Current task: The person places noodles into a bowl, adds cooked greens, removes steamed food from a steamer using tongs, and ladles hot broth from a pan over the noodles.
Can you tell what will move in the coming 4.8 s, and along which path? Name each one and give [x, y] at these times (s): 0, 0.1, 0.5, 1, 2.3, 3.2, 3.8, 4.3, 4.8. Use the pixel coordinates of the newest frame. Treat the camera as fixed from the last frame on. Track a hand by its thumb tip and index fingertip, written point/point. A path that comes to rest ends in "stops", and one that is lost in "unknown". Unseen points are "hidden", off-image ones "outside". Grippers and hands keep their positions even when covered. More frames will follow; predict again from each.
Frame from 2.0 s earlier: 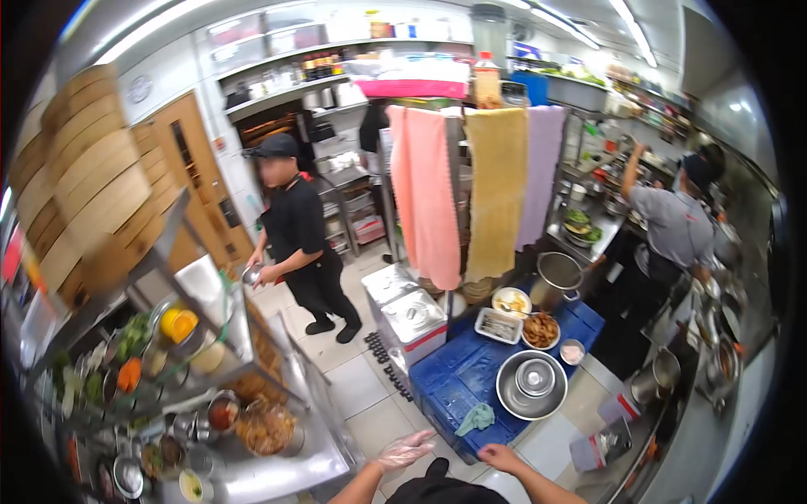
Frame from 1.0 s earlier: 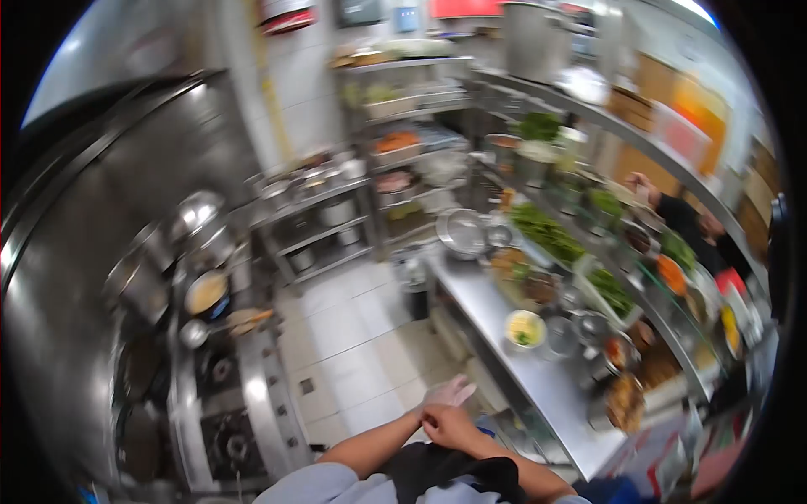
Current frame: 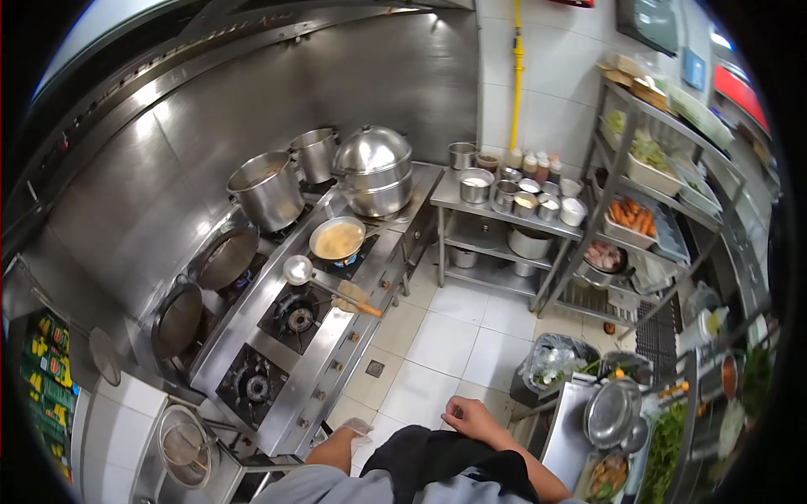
steel ladle with wooden handle: [332, 290] [332, 290] [332, 290] [324, 283] [352, 245] [344, 262] [348, 247] [349, 238] [335, 242]
left hand: [367, 432]/[369, 430] [369, 430]/[372, 427] [381, 341]/[386, 347] [351, 287]/[358, 291] [370, 247]/[374, 253] [362, 261]/[357, 269] [368, 252]/[371, 261] [367, 241]/[369, 253] [357, 246]/[351, 256]
right hand: [444, 418]/[451, 415] [450, 402]/[455, 401] [502, 349]/[504, 351] [527, 327]/[525, 333] [500, 263]/[500, 265] [484, 253]/[484, 255] stops

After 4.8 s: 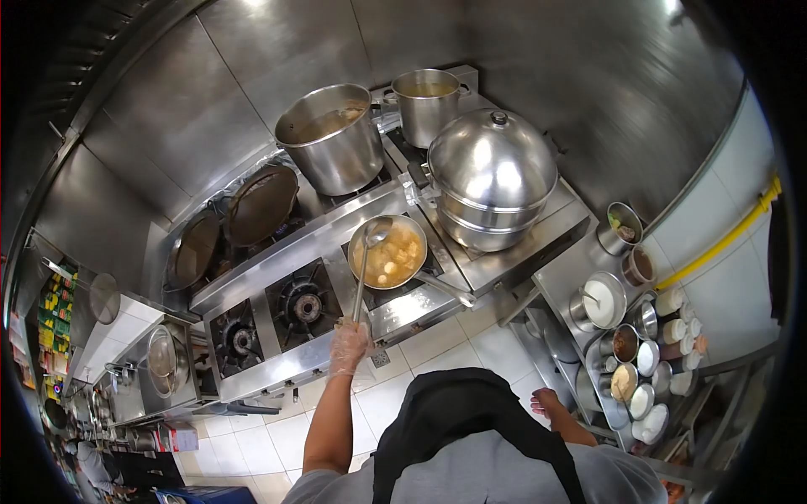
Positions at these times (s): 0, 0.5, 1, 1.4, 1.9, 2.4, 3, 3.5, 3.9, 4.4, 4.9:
steel ladle with wooden handle: [362, 277] [366, 298] [352, 282] [366, 280] [381, 276] [389, 280] [390, 306] [392, 301] [393, 310] [393, 317] [393, 319]
left hand: [363, 325]/[355, 325] [360, 337]/[359, 345] [359, 330]/[350, 332] [367, 321]/[362, 324] [381, 308]/[384, 317] [389, 318]/[389, 332] [388, 351]/[389, 359] [394, 357]/[392, 363] [395, 372]/[390, 368] [395, 380]/[387, 371] [394, 383]/[384, 372]

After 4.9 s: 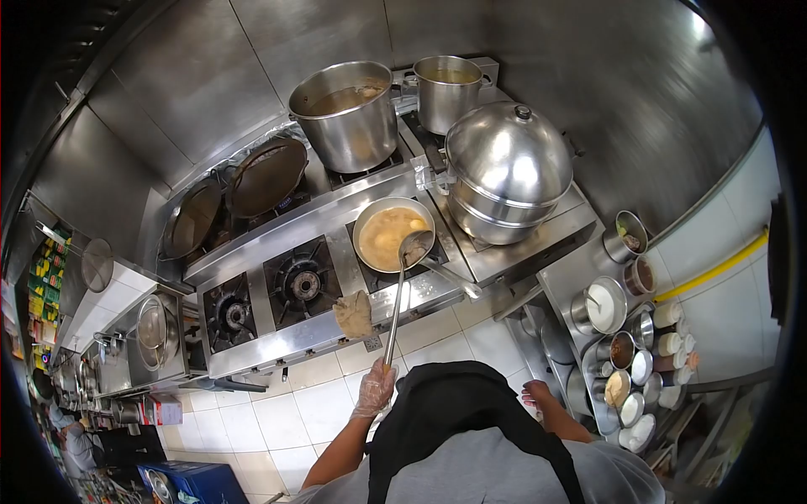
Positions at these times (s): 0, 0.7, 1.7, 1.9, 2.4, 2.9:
steel ladle with wooden handle: [397, 304] [396, 304] [389, 298] [384, 297] [293, 434] outside
pale piece of cooked meat: [415, 253] [412, 255] [400, 245] [393, 243] [256, 390] outside
left hand: [394, 370]/[383, 358] [389, 372]/[379, 360] [393, 364]/[392, 360] [391, 366]/[395, 362] [342, 481]/[348, 469] outside

